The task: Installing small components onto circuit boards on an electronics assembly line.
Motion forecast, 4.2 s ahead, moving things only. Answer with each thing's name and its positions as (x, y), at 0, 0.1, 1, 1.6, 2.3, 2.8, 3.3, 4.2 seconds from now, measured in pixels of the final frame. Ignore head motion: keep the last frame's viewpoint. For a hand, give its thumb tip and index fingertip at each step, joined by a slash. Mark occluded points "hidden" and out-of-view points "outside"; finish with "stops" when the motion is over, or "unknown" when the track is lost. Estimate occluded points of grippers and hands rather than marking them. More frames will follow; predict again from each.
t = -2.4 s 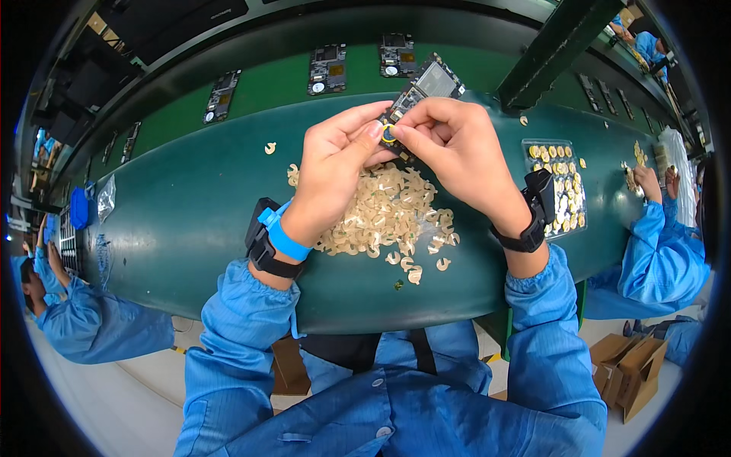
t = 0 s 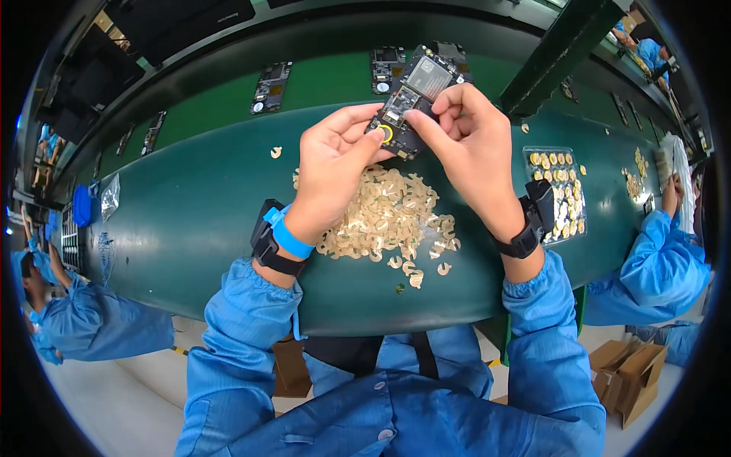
black circuit board with silver shield: (413, 101) (406, 105) (360, 82) (595, 118) (603, 104) (608, 94) stops
black circuit board with silver shield: (451, 61) (451, 61) (451, 61) (451, 61) (512, 49) (634, 92) (522, 189) (431, 177)
yellow-rimmed coin battery: (384, 134) (383, 135) (394, 125) (567, 131) hidden hidden hidden hidden
left hand: (381, 130)/(386, 105) (380, 134)/(384, 108) (383, 139)/(395, 99) (373, 136)/(386, 121) (380, 139)/(395, 127) (380, 139)/(393, 128) (445, 202)/(456, 184) (412, 154)/(426, 150)
right hand: (409, 124)/(435, 118) (403, 132)/(435, 120) (428, 104)/(429, 113) (582, 108)/(578, 113) (495, 78)/(504, 56) (613, 99)/(624, 99) (476, 171)/(501, 143) (492, 157)/(495, 154)

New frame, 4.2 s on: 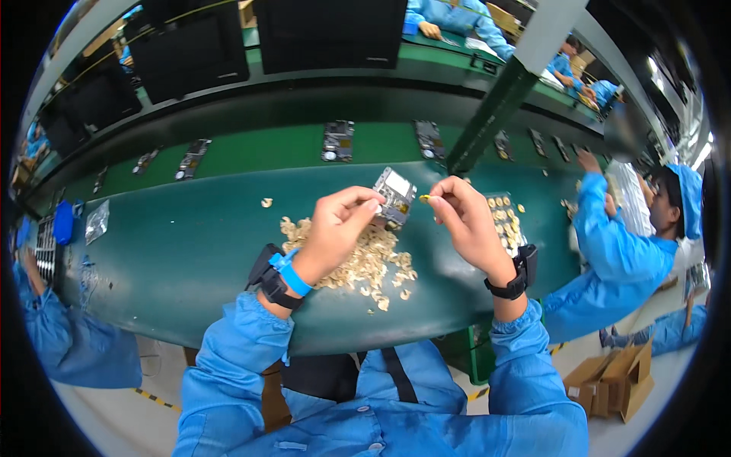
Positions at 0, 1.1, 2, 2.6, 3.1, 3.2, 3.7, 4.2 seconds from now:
black circuit board with silver shield: (392, 198) (371, 171) (381, 169) (379, 172) (384, 165) (388, 169) (389, 180) (389, 179)
yellow-rimmed coin battery: (426, 199) (362, 189) (362, 187) (364, 189) (376, 192) (367, 203) (367, 196) (366, 196)
left hand: (375, 203)/(385, 200) (357, 189)/(365, 190) (354, 188)/(361, 189) (356, 192)/(362, 191) (355, 191)/(359, 167) (355, 192)/(363, 172) (359, 186)/(370, 175) (359, 186)/(368, 174)
right hand: (435, 201)/(437, 199) (376, 195)/(375, 188) (386, 193)/(394, 188) (379, 196)/(381, 184) (384, 192)/(387, 192) (379, 199)/(384, 199) (377, 193)/(381, 193) (373, 192)/(376, 194)

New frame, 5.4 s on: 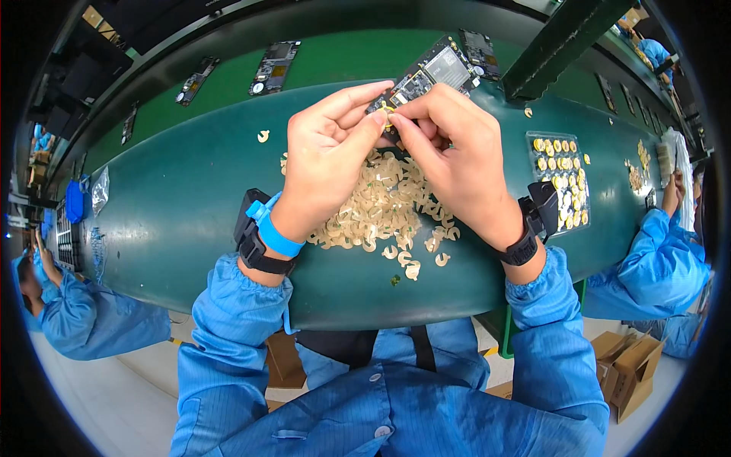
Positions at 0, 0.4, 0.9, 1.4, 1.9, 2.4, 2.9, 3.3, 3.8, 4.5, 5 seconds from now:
black circuit board with silver shield: (421, 89) (421, 88) (416, 84) (417, 87) (419, 96) (416, 81) (415, 77) (410, 75) (389, 66) (391, 58) (427, 34)
yellow-rimmed coin battery: (387, 115) (386, 115) (385, 113) (385, 116) (384, 117) (386, 112) (388, 110) (384, 111) (371, 107) (378, 103) (435, 55)
left hand: (383, 115)/(391, 83) (381, 112)/(389, 83) (374, 109)/(387, 78) (380, 112)/(383, 77) (379, 113)/(382, 81) (381, 114)/(379, 73) (382, 114)/(385, 75) (376, 109)/(379, 75) (363, 101)/(364, 75) (365, 101)/(372, 71) (339, 86)/(353, 75)
right hand: (404, 124)/(413, 120) (406, 121)/(411, 113) (404, 123)/(403, 107) (410, 124)/(406, 113) (409, 122)/(398, 110) (411, 121)/(411, 108) (405, 123)/(410, 108) (404, 122)/(409, 110) (410, 104)/(427, 122) (418, 97)/(427, 107) (464, 43)/(459, 58)

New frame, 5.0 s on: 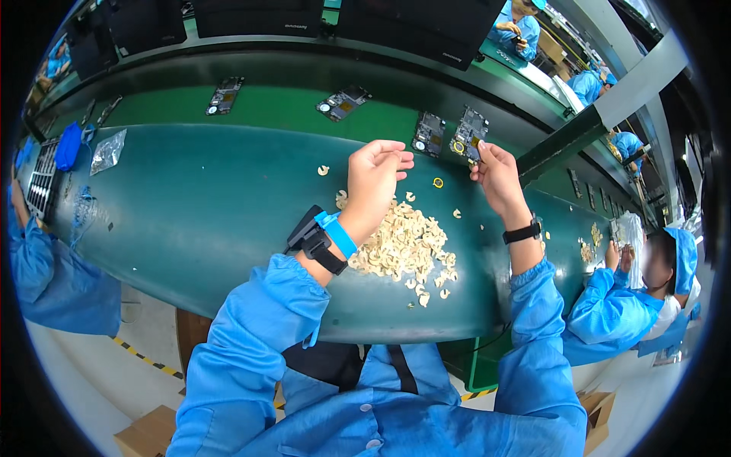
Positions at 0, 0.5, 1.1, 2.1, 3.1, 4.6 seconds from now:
black circuit board with silver shield: (469, 135) (475, 131) (505, 144) stops
black circuit board with silver shield: (429, 134) (429, 134) (455, 131) (435, 136) (487, 172) (480, 180)
yellow-rimmed coin battery: (458, 146) (466, 144) (484, 145) hidden hidden hidden
left hand: (396, 151)/(405, 146) (408, 155)/(416, 153) (409, 160)/(417, 159) (384, 157)/(396, 141) (428, 186)/(431, 181) (426, 185)/(427, 183)
right hand: (481, 142)/(473, 152) (483, 135)/(475, 142) (439, 130)/(457, 110) (449, 184)/(446, 179) (454, 198)/(449, 184) (451, 211)/(455, 207)

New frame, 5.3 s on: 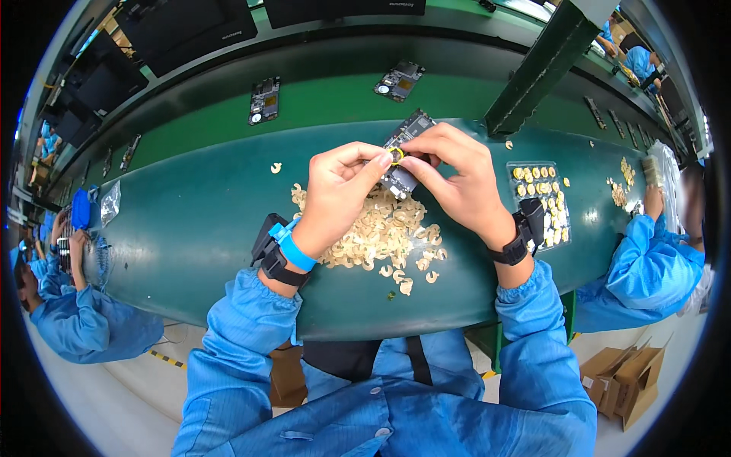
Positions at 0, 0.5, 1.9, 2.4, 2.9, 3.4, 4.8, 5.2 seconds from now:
black circuit board with silver shield: (405, 152) (415, 141) (424, 143) (422, 144) (421, 139) (423, 137) (421, 132) (419, 128)
left hand: (387, 159)/(395, 157) (381, 155)/(388, 128) (394, 165)/(401, 137) (391, 160)/(399, 136) (386, 158)/(394, 134) (388, 167)/(397, 133) (380, 157)/(385, 127) (378, 155)/(391, 126)
right hand: (412, 163)/(412, 150) (418, 156)/(421, 154) (410, 167)/(418, 165) (410, 168)/(415, 163) (407, 168)/(408, 156) stops

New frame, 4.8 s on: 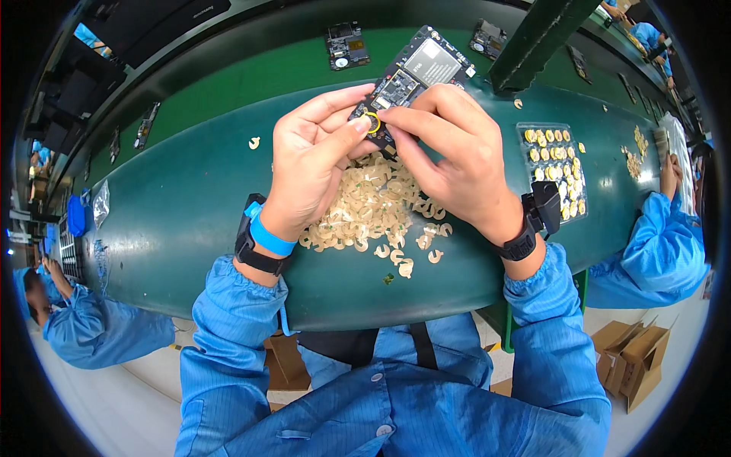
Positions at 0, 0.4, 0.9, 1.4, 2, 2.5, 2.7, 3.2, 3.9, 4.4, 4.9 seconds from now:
black circuit board with silver shield: (411, 88) (408, 83) (413, 82) (412, 80) (405, 81) (403, 79) (404, 80) (400, 72) (359, 37) (362, 42) (353, 54)
yellow-rimmed coin battery: (370, 122) (373, 120) (380, 120) (378, 120) (376, 118) (369, 115) (371, 114) (374, 107) (341, 91) (346, 95) (342, 99)
left hand: (363, 121)/(369, 85) (359, 119)/(374, 83) (368, 126)/(381, 83) (364, 121)/(377, 87) (363, 121)/(375, 85) (349, 112)/(366, 83) (353, 110)/(367, 78) (358, 112)/(368, 78) (335, 88)/(338, 60) (346, 93)/(348, 66) (346, 100)/(344, 78)
right hand: (401, 132)/(395, 117) (392, 137)/(392, 118) (392, 132)/(397, 118) (387, 136)/(392, 118) (390, 132)/(394, 117) (400, 129)/(387, 111) (411, 119)/(402, 101) (417, 96)/(438, 64) (377, 57)/(394, 16) (381, 61)/(398, 21) (369, 71)/(384, 34)

